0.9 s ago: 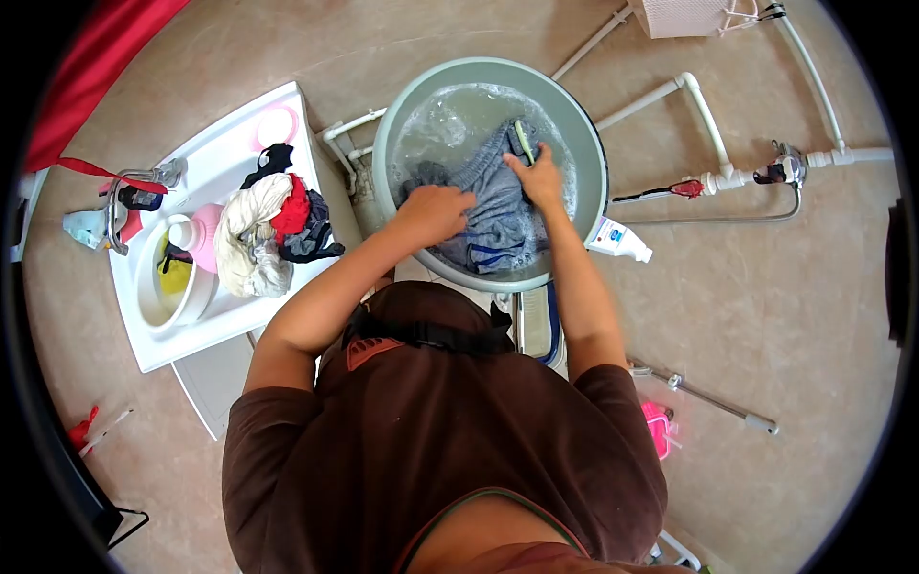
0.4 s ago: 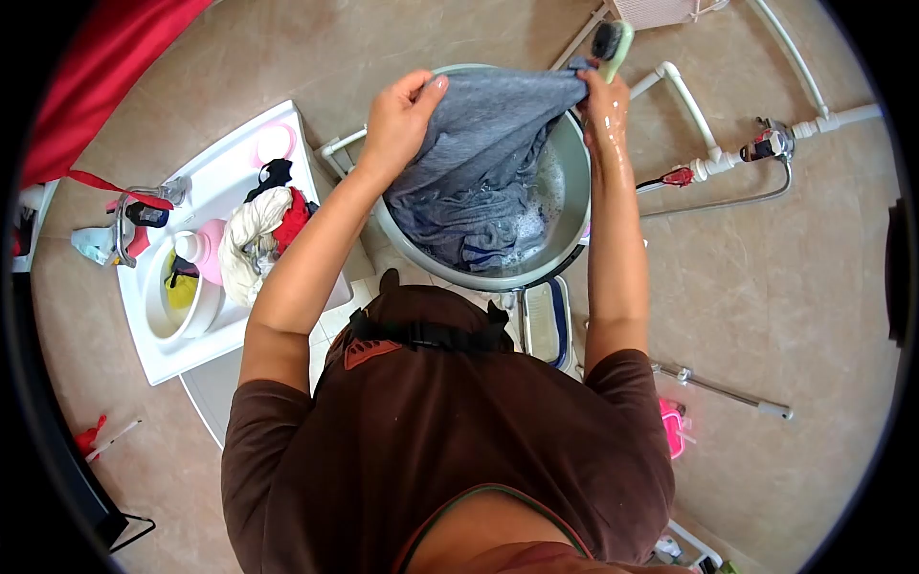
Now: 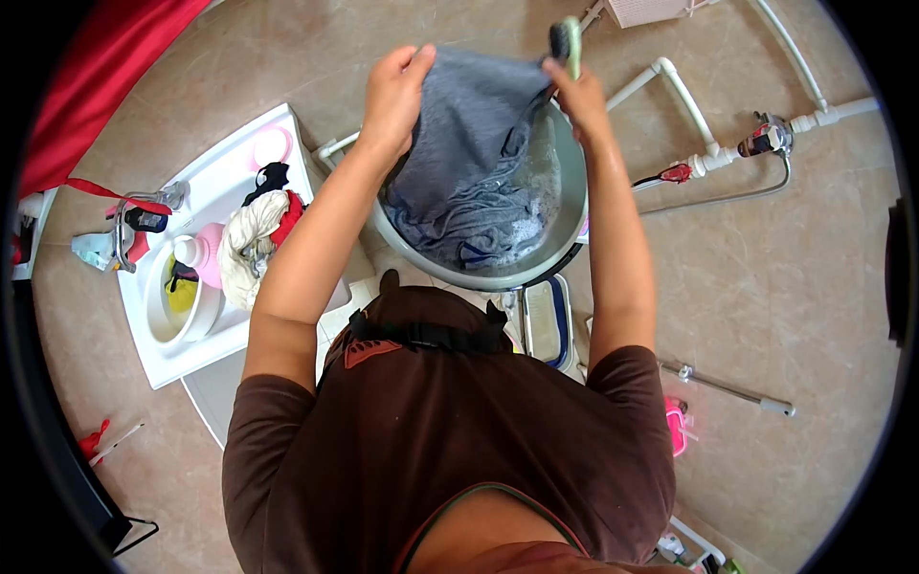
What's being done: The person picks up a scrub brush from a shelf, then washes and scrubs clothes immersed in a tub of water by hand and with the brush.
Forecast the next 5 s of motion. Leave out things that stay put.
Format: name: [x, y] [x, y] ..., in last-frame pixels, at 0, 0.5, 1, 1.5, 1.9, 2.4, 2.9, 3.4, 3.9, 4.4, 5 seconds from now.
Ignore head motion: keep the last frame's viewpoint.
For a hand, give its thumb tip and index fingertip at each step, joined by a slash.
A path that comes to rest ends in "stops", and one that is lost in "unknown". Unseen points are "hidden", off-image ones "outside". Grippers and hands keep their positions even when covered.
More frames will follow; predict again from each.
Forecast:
light green scrub brush: [569, 47] [495, 150] [585, 132] [482, 121] [547, 142] [527, 146] [529, 161] [572, 95] [517, 141] [507, 154] [494, 135]
gray-blue garment: [467, 151] [452, 184] [479, 175] [465, 176] [461, 176] [458, 177] [467, 184] [486, 180] [466, 181] [469, 184] [475, 188]
left hand: [430, 54]/[434, 72] [424, 144]/[415, 118] [398, 111]/[397, 109] [391, 99]/[388, 100] [362, 118]/[369, 120] [373, 117]/[370, 114] [414, 188]/[413, 167] [419, 136]/[432, 146] [401, 135]/[418, 140] [403, 135]/[412, 134] [469, 209]/[473, 156]
right hand: [547, 68]/[551, 72] [484, 174]/[505, 159] [569, 158]/[571, 151] [484, 149]/[491, 122] [544, 156]/[538, 139] [531, 160]/[532, 146] [535, 180]/[541, 182] [565, 111]/[573, 103] [519, 154]/[518, 144] [513, 166]/[514, 158] [500, 151]/[508, 128]

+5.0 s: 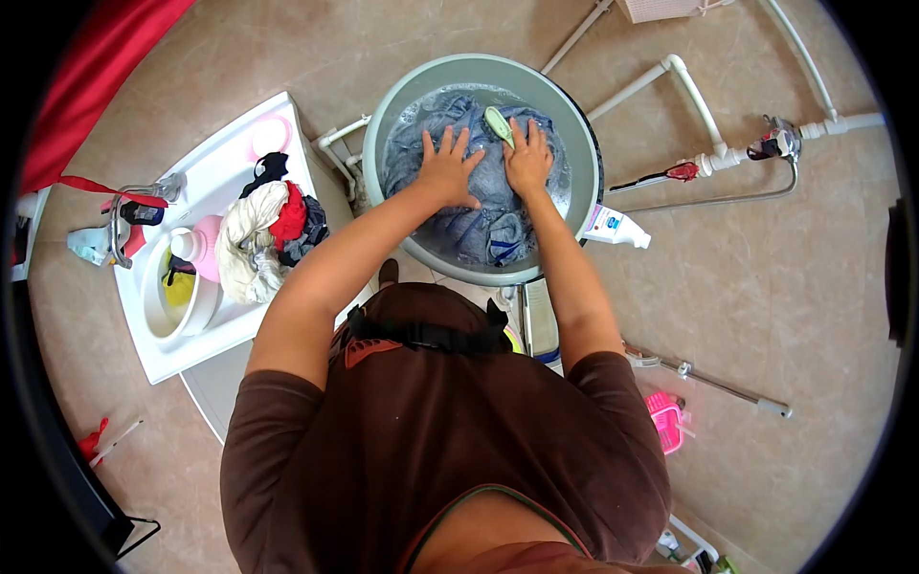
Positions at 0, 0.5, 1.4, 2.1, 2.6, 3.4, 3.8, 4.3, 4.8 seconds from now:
light green scrub brush: [501, 128] [493, 129] [589, 49] [522, 133] [506, 134] [607, 101] [560, 100] [523, 150] [571, 101]
gray-blue garment: [481, 181] [480, 184] [497, 165] [468, 180] [467, 182] [492, 176] [475, 176] stops
left hand: [475, 203]/[480, 149] [470, 199]/[477, 152] [444, 123]/[456, 128] [406, 126]/[422, 132] [408, 129]/[413, 143] [437, 186]/[447, 178] [454, 180]/[444, 164] [454, 176]/[453, 159] [407, 122]/[409, 132]
right hand: [507, 143]/[516, 120] [494, 148]/[501, 128] [568, 71]/[565, 66] [517, 142]/[514, 128] [509, 153]/[509, 134] [584, 124]/[587, 122] [551, 112]/[562, 106] [528, 171]/[538, 162] [558, 114]/[574, 106]

